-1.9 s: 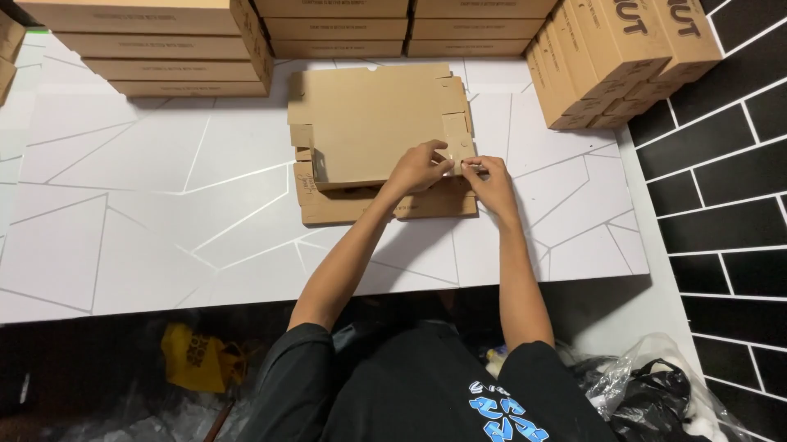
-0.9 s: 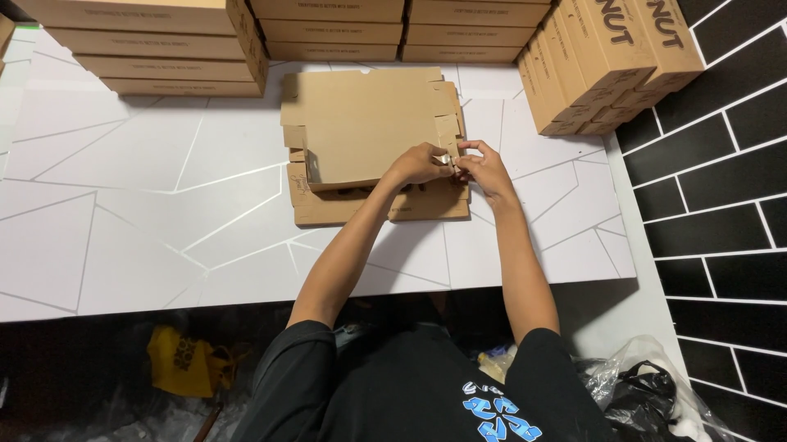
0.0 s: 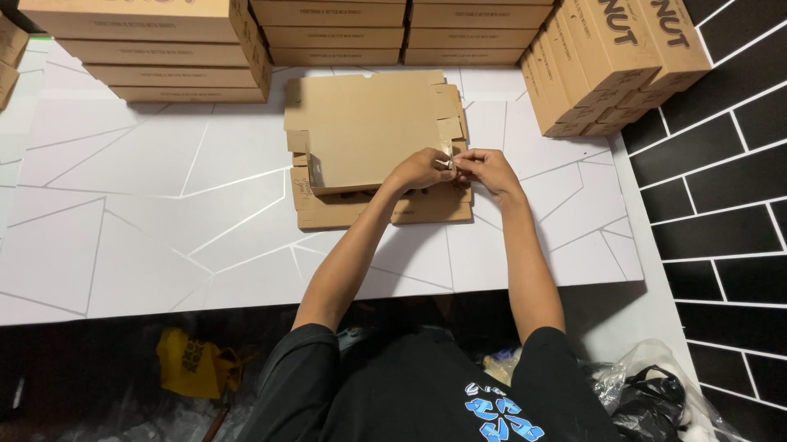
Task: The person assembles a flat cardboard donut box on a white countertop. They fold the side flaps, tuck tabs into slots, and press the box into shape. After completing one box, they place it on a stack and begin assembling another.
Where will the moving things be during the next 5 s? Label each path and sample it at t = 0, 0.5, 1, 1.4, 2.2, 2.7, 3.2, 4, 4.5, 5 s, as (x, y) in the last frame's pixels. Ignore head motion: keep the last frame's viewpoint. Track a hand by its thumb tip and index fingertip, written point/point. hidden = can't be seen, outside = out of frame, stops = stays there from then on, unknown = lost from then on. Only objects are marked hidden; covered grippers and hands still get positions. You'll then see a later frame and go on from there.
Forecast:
brown cardboard donut box: (373, 133) (373, 132) (378, 133) (378, 133) (382, 132) (379, 132) (385, 136) (386, 148) stops
left hand: (458, 179)/(450, 162) (459, 178)/(447, 160) (321, 133)/(322, 113) (325, 135)/(293, 137) (319, 159)/(311, 125) (316, 154)/(317, 124) (323, 150)/(320, 138) (320, 166)/(311, 157) (323, 163)/(311, 155) (312, 160)/(305, 151)
right hand: (453, 165)/(452, 160) (450, 164)/(453, 161) (466, 148)/(463, 149) (442, 143)/(466, 136) (447, 150)/(447, 128) (433, 136)/(442, 115) (451, 132)/(448, 138) (331, 165)/(339, 170) (311, 154)/(323, 160) (314, 154)/(324, 162)

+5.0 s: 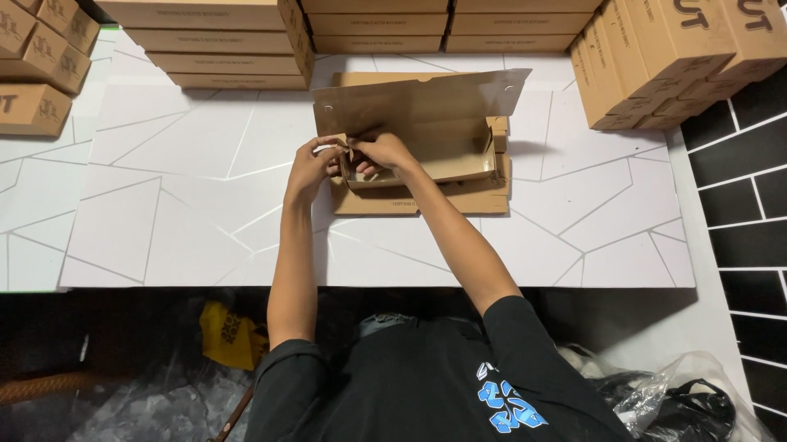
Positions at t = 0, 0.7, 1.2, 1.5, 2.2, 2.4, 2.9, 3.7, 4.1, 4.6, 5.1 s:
brown cardboard donut box: (419, 133) (420, 132) (422, 133) (419, 129) (421, 148) (424, 149) (423, 142) (419, 147) stops
left hand: (344, 149)/(337, 139) (344, 147)/(339, 141) (347, 150)/(346, 149) (349, 151)/(347, 147) (347, 162)/(343, 163) (431, 145)/(424, 156) (503, 132)/(492, 129) (499, 141)/(488, 129) stops
right hand: (346, 143)/(355, 151) (351, 147)/(361, 151) (358, 152)/(362, 157) (346, 151)/(357, 152) (493, 151)/(500, 149) (501, 142)/(503, 133) (497, 134)/(496, 135) (502, 129)/(500, 135) (500, 128)/(494, 137) (499, 132)/(495, 135) (496, 134)/(496, 134)

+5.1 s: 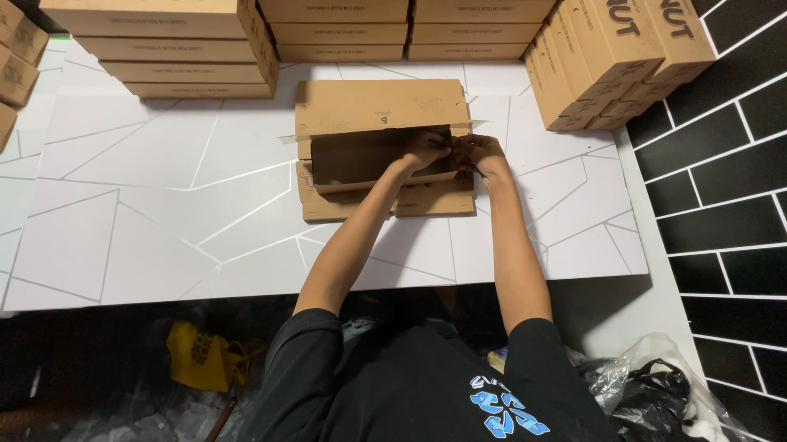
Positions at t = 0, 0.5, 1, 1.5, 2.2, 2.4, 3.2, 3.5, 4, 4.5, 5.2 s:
brown cardboard donut box: (384, 156) (382, 158) (389, 143) (410, 140) (398, 127) (394, 130) stops
left hand: (458, 151)/(450, 140) (458, 145)/(449, 163) (455, 188)/(447, 190) (431, 201)/(419, 201) (364, 179)/(366, 163) (357, 193)/(367, 179) (378, 196)/(370, 175) (373, 197)/(370, 174) (378, 196)/(372, 173) stops
right hand: (454, 141)/(454, 141) (454, 148)/(450, 145) (480, 142)/(478, 136) (435, 114)/(410, 115) (388, 188)/(393, 178) (381, 185)/(385, 178) (375, 183)/(381, 164) (395, 182)/(409, 163) (381, 186)/(400, 165) (438, 173)/(456, 159) (402, 177)/(417, 162)

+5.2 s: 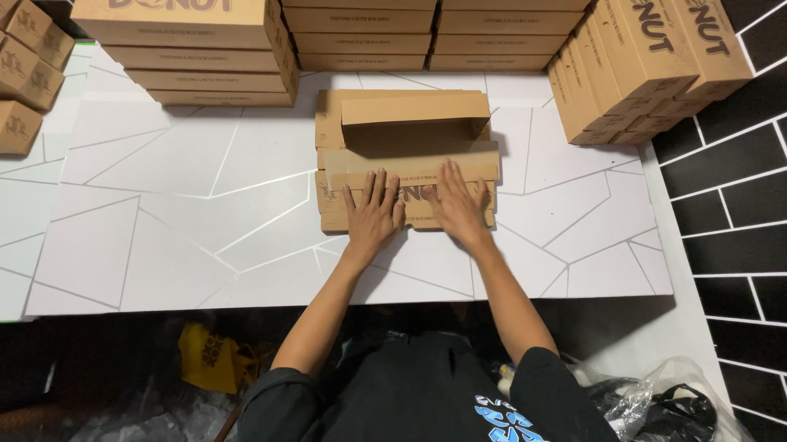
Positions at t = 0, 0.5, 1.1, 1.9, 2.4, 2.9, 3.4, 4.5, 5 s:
left hand: (400, 202)/(397, 178) (401, 203)/(397, 179) (401, 203)/(397, 179) (402, 204)/(398, 180) (403, 203)/(397, 177) (369, 198)/(353, 173) (371, 198)/(356, 172) (372, 202)/(367, 177) (374, 200)/(366, 175)
right hand: (423, 183)/(437, 167) (418, 184)/(439, 166) (447, 182)/(464, 166) (413, 191)/(427, 174) (412, 191)/(428, 172) (431, 186)/(442, 170) (377, 190)/(390, 173) (374, 195)/(383, 175) (452, 182)/(464, 167)

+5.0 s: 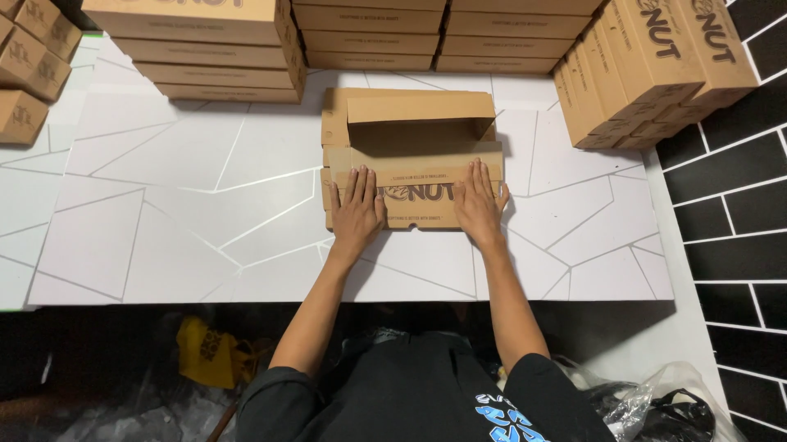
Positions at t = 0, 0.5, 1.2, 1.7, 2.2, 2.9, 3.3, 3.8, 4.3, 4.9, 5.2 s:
brown cardboard donut box: (419, 138) (431, 121) (423, 121) (415, 134) (418, 127) stops
left hand: (379, 196)/(372, 171) (400, 180)/(399, 156) (406, 180)/(398, 154) (398, 191)/(390, 165) stops
right hand: (458, 180)/(470, 165) (422, 180)/(433, 158) (412, 179)/(422, 155) (448, 179)/(462, 161) (417, 186)/(421, 163) (430, 182)/(436, 162) (432, 178)/(441, 159) (468, 173)/(479, 157) (402, 181)/(407, 163) (410, 178)/(419, 160) (448, 176)/(455, 159)

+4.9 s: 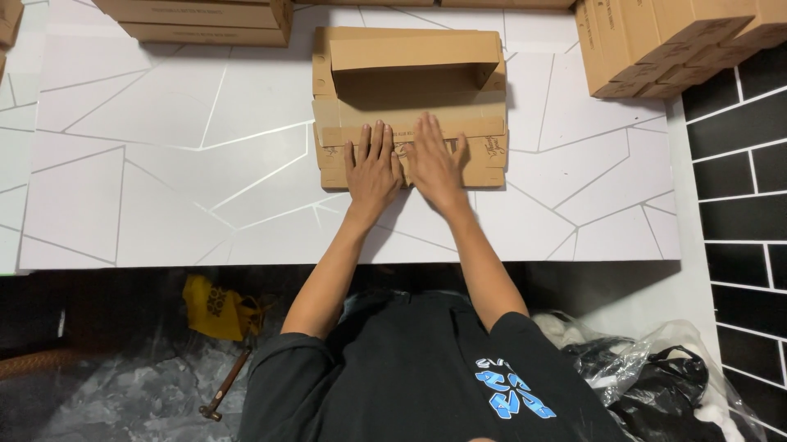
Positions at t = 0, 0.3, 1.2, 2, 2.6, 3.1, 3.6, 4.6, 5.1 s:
right hand: (406, 142)/(416, 121) (448, 140)/(456, 120) (470, 138)/(481, 119) (473, 137)/(487, 120) (426, 147)/(433, 128) (416, 151)/(427, 127) (457, 138)/(474, 120) (408, 140)/(417, 119) (473, 132)/(486, 114)

